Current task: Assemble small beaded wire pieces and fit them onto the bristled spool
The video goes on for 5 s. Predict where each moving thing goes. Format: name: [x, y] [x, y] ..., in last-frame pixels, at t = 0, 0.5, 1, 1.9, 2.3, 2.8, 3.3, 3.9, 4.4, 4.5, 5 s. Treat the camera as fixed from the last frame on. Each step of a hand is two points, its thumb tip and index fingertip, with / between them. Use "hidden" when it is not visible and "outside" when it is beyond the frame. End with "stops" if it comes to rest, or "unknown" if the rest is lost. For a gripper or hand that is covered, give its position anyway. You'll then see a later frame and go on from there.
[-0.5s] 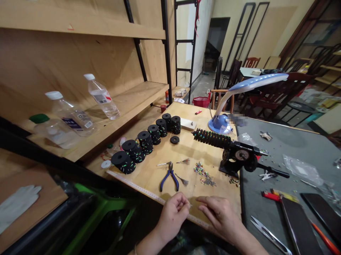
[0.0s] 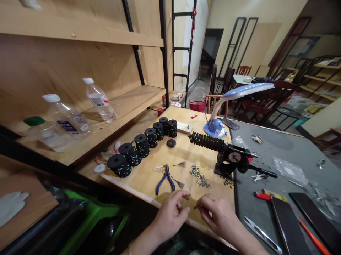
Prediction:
thin beaded wire: [194, 208] [198, 205] [202, 203] [203, 202] [204, 201] stops
left hand: [189, 209]/[192, 198] [195, 204]/[194, 206] [201, 206]/[201, 213] [202, 202]/[201, 207] [202, 202]/[203, 207] [201, 199]/[199, 204] [201, 199]/[199, 205] [200, 198]/[199, 205] [202, 199]/[199, 205] [202, 198]/[200, 205] [205, 199]/[200, 204]
right hand: [201, 206]/[198, 212] [206, 204]/[203, 208] [208, 204]/[205, 207] [209, 202]/[207, 206] [208, 201]/[206, 205] [211, 200]/[206, 200] [214, 200]/[212, 204] [210, 198]/[210, 204] [208, 199]/[206, 202] stops

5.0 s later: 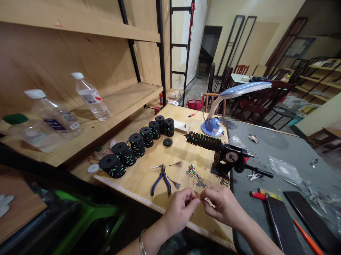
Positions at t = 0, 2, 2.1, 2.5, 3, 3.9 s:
black bristled spool: [204, 141] [199, 141] [198, 141] [196, 142] [198, 142] [204, 141]
black winder crank handle: [267, 175] [262, 158] [260, 158] [252, 163] [258, 169] [260, 168]
thin beaded wire: [201, 200] hidden [212, 185] [220, 162] [222, 157] [227, 158]
right hand: [206, 201]/[203, 203] [259, 159]/[252, 155] [256, 157]/[249, 154] [248, 163]/[241, 161] [253, 170]/[248, 165] [239, 160]/[230, 166]

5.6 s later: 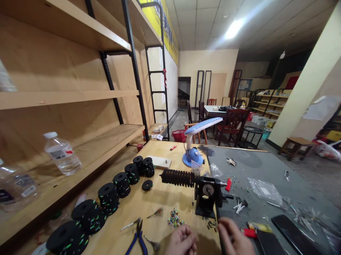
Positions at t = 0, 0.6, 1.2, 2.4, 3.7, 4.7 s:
black winder crank handle: [229, 197] [229, 195] [234, 214] [236, 213] [237, 202] [238, 203]
thin beaded wire: [195, 232] [194, 228] [195, 200] [194, 189] [194, 189] [193, 192]
left hand: [196, 233]/[191, 239] [197, 228]/[193, 237] [198, 202]/[195, 209] [194, 189]/[194, 198] [194, 189]/[193, 197] [192, 191]/[194, 198]
right hand: [225, 218]/[222, 213] [230, 199]/[225, 195] [236, 215]/[229, 212] [239, 216]/[234, 213] [237, 207]/[233, 200] [185, 200]/[179, 201]

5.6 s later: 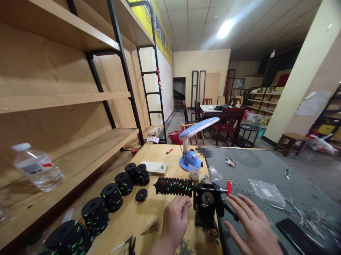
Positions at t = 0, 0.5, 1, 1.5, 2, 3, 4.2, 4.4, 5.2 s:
right hand: [227, 222]/[224, 201] [241, 213]/[231, 205] [237, 215]/[232, 200] [185, 251]/outside [177, 253]/[173, 253] [176, 254]/outside [194, 197]/[193, 201] [193, 196]/[193, 199] [193, 196]/[194, 196]

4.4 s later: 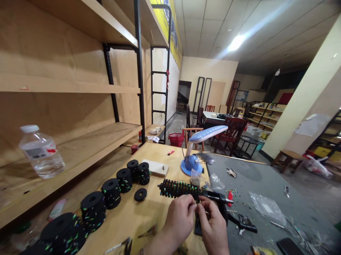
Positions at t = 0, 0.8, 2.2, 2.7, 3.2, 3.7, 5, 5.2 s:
left hand: [192, 205]/[196, 212] [192, 205]/[196, 213] [191, 205]/[196, 212] [194, 205]/[198, 213] [192, 209]/[197, 217] [195, 208]/[199, 217] [200, 210]/[203, 219] [200, 210]/[204, 216]
right hand: [200, 204]/[198, 206] [199, 203]/[198, 203] [199, 200]/[198, 202] [201, 200]/[199, 201] [203, 201]/[201, 200] [203, 200]/[199, 200] [205, 205]/[197, 195] [197, 220]/[190, 216]

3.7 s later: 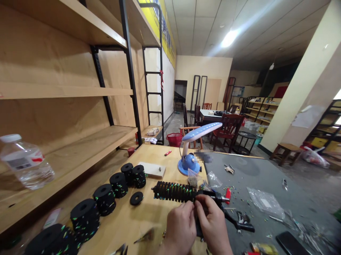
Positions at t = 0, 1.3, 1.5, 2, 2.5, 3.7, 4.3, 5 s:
left hand: [190, 209]/[195, 218] [195, 211]/[199, 219] [195, 211]/[200, 217] [194, 210]/[199, 217] [187, 211]/[191, 220] [190, 208]/[192, 218] [186, 202]/[188, 213] [185, 203]/[188, 214]
right hand: [197, 201]/[195, 200] [200, 205]/[192, 195] [192, 221]/[186, 217] unknown

